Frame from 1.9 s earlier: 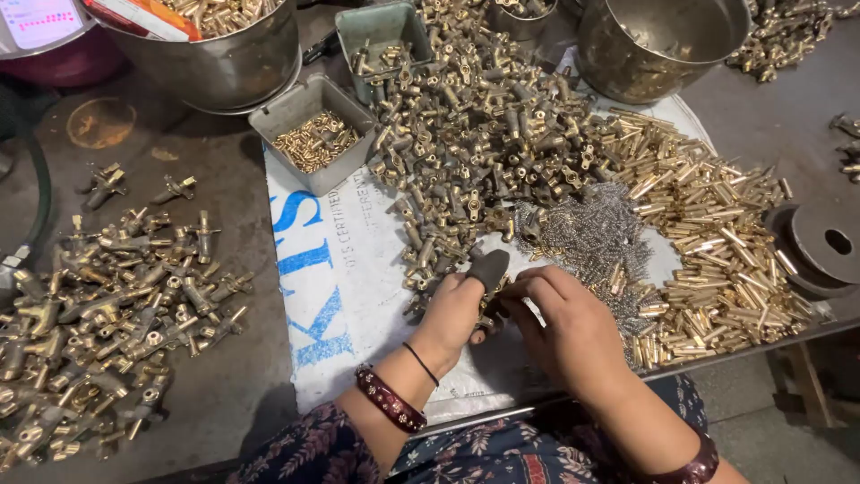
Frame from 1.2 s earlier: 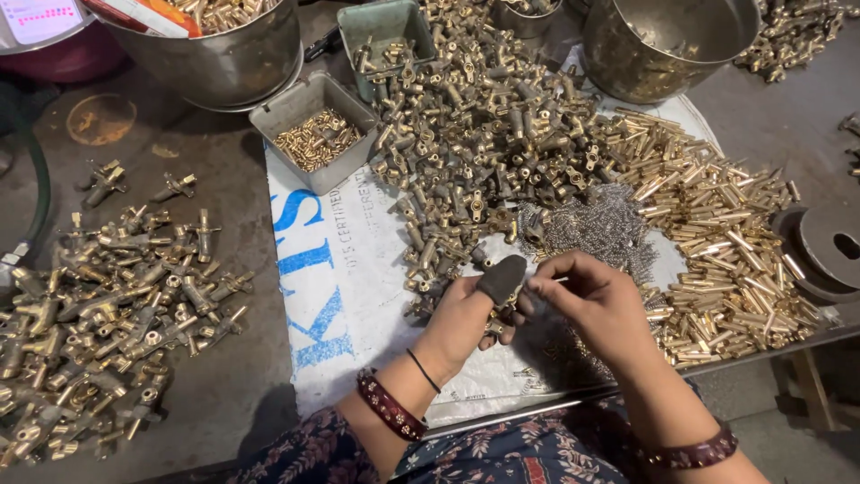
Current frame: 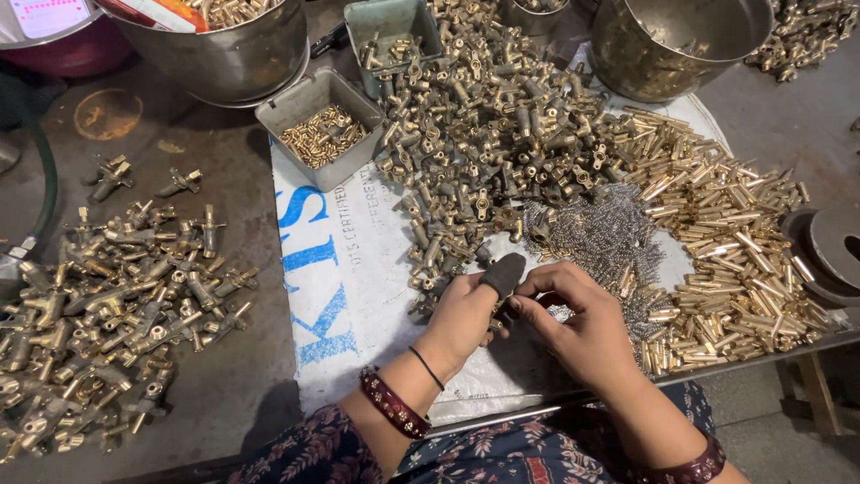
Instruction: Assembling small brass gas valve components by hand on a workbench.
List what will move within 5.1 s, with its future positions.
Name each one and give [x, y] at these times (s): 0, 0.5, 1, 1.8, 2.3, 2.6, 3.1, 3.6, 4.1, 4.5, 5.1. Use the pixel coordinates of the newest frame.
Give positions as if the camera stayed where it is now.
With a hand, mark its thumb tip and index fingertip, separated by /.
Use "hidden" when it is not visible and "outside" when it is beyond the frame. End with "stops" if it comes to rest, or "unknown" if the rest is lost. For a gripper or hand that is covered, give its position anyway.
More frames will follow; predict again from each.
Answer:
bunch of brass valve bodies: [500, 311] [500, 313] [500, 313] [514, 299] [486, 295] [478, 290] [483, 296] [498, 312] [501, 324] [507, 320] [493, 291]
left hand: [508, 267]/[519, 298] [510, 269]/[519, 300] [511, 269]/[517, 304] [519, 321]/[517, 300] [489, 251]/[507, 280] [470, 242]/[495, 273] [475, 246]/[506, 282] [498, 261]/[521, 303] [517, 283]/[525, 314] [526, 296]/[533, 325] [507, 306]/[520, 286]
right hand: [519, 305]/[525, 293] [521, 304]/[526, 294] [521, 306]/[526, 294] [573, 280]/[570, 273] [584, 287]/[583, 272] [555, 300]/[548, 285] [524, 287]/[522, 276] [546, 282]/[554, 269] [528, 321]/[536, 310] [562, 232]/[572, 211] [549, 308]/[547, 285]

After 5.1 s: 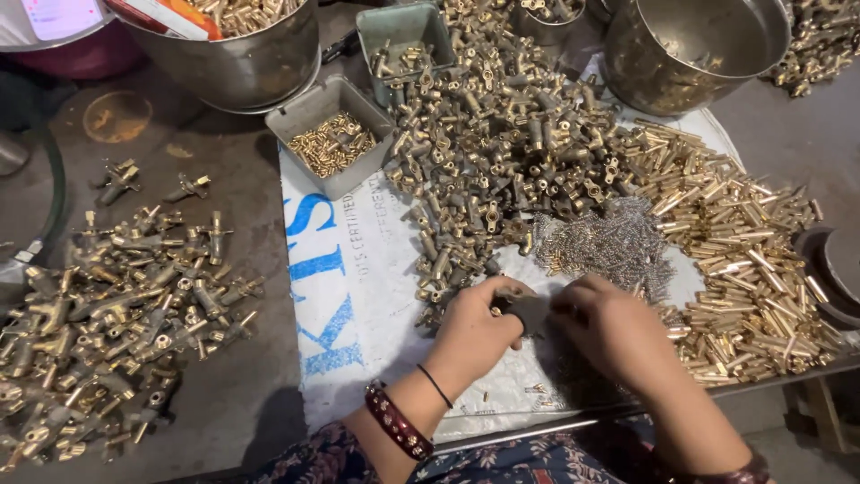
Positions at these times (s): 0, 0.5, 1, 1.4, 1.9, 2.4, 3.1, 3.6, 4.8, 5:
bunch of brass valve bodies: [503, 302] [513, 308] [525, 326] [514, 308] [511, 302] [514, 307] [518, 316] [532, 325] [509, 328] [508, 335]
left hand: [517, 319]/[530, 298] [520, 330]/[531, 307] [536, 343]/[548, 306] [539, 321]/[547, 305] [532, 316]/[539, 302] [538, 319]/[542, 306] [527, 333]/[533, 325] [538, 347]/[549, 319] [522, 296]/[535, 315] [524, 295]/[540, 323]
right hand: [559, 321]/[557, 298] [566, 320]/[567, 305] [560, 320]/[565, 308] [689, 278]/[696, 262] [700, 275]/[712, 261] [675, 272]/[685, 256] [579, 318]/[568, 299] [574, 314]/[569, 301] [545, 348]/[538, 328] [545, 340]/[549, 324]

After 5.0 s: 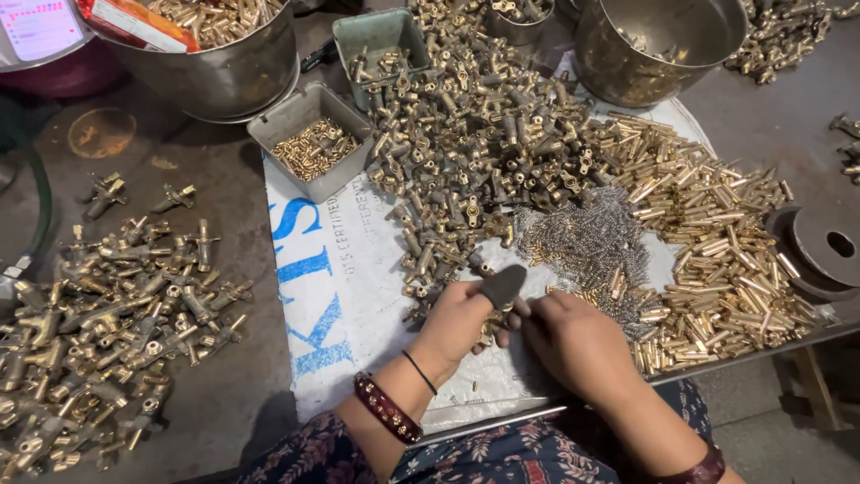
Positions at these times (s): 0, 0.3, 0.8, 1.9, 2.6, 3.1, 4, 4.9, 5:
right hand: [529, 329]/[533, 313] [523, 315]/[528, 296] [517, 322]/[527, 307] [525, 325]/[529, 310] [521, 328]/[530, 312] [517, 327]/[525, 313] [518, 328]/[526, 312] [522, 327]/[532, 311] [528, 320]/[530, 307]

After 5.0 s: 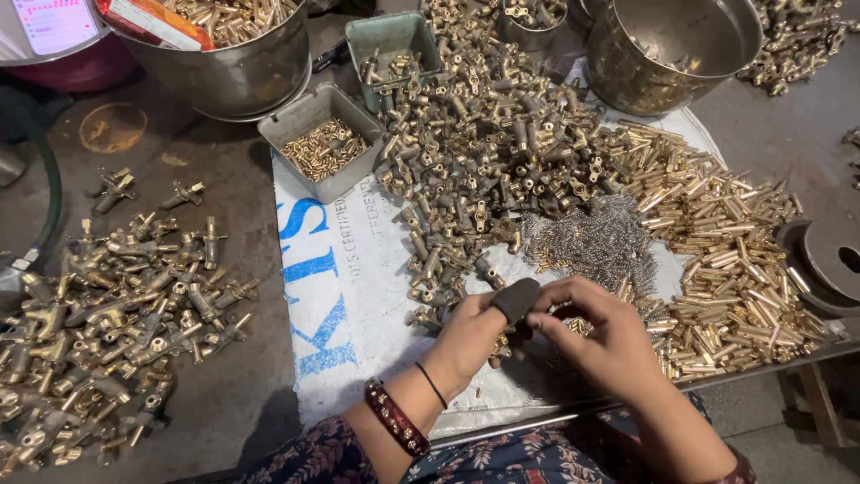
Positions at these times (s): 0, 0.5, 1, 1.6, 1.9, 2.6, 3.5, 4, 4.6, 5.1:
bunch of brass valve bodies: [504, 339] [502, 327] [502, 324] [500, 309] [507, 306] [507, 298] [519, 310] [518, 308] [528, 323] [523, 329]
single brass valve body: hidden hidden [508, 248] [514, 286] [537, 279] [529, 290] [534, 299] [531, 299] hidden hidden
left hand: [519, 296]/[533, 314] [521, 313]/[528, 314] [520, 321]/[528, 333] [526, 320]/[521, 265] [520, 325]/[522, 286] [527, 311]/[528, 285] [534, 334]/[542, 305] [524, 333]/[537, 307] [542, 344]/[555, 322] [543, 349]/[548, 328]
right hand: [534, 327]/[536, 314] [507, 286]/[506, 230] [518, 280]/[525, 258] [532, 286]/[540, 265] [560, 281]/[553, 259] [534, 349]/[536, 327] [569, 336]/[554, 309] [561, 325]/[555, 306] [562, 319]/[562, 304] [553, 328]/[551, 313]

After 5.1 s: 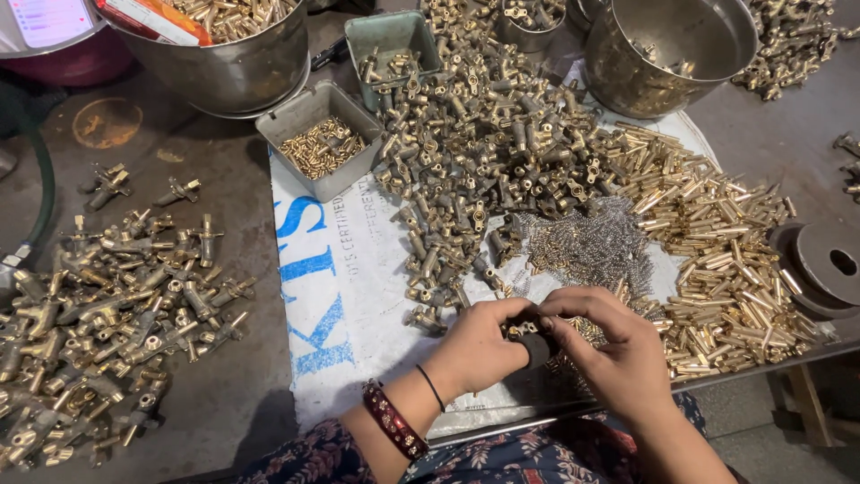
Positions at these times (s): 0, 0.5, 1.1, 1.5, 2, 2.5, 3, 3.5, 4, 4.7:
left hand: [542, 348]/[546, 327] [539, 348]/[549, 325] [532, 339]/[553, 312] [541, 339]/[538, 308] [534, 337]/[543, 328] [533, 338]/[552, 328] [538, 340]/[552, 330] [539, 342]/[550, 332] [548, 345]/[552, 335] [544, 350]/[542, 342]
right hand: [552, 327]/[550, 313] [558, 324]/[558, 311] [597, 296]/[600, 276] [670, 295]/[668, 272] [670, 305]/[664, 282] [657, 293]/[666, 272] [656, 292]/[663, 276] [654, 293]/[659, 277] [658, 286]/[667, 269] [674, 280]/[685, 265]

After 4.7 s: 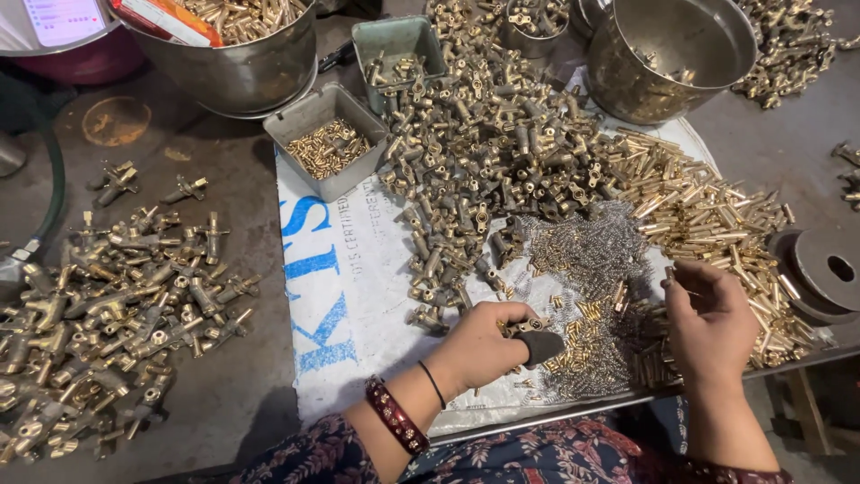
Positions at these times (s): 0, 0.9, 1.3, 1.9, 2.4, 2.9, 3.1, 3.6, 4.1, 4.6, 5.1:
bunch of brass valve bodies: [521, 327] [523, 317] [522, 318] [523, 319] [524, 314] [523, 317] [529, 325] [527, 337] [529, 347] [500, 326] [500, 328]
few thin brass spindles: [671, 276] [562, 317] [554, 323] [553, 317] [559, 312] [576, 307] [565, 315] [552, 326] [554, 338] hidden hidden
left hand: [544, 348]/[542, 341] [528, 340]/[541, 327] [528, 340]/[538, 331] [530, 341]/[534, 324] [531, 337]/[546, 315] [539, 336]/[549, 320] [543, 346]/[545, 324] [533, 361]/[546, 341] [551, 370]/[557, 359] [512, 294]/[530, 290] [508, 282]/[528, 315]
right hand: [673, 282]/[685, 267] [572, 327]/[567, 305] [563, 333]/[557, 312] [562, 333]/[556, 311] [579, 315]/[575, 297] [587, 323]/[580, 294] [589, 318]/[582, 298] [563, 334]/[560, 317] [569, 342]/[563, 326] [616, 312]/[612, 295] [557, 328]/[553, 316]

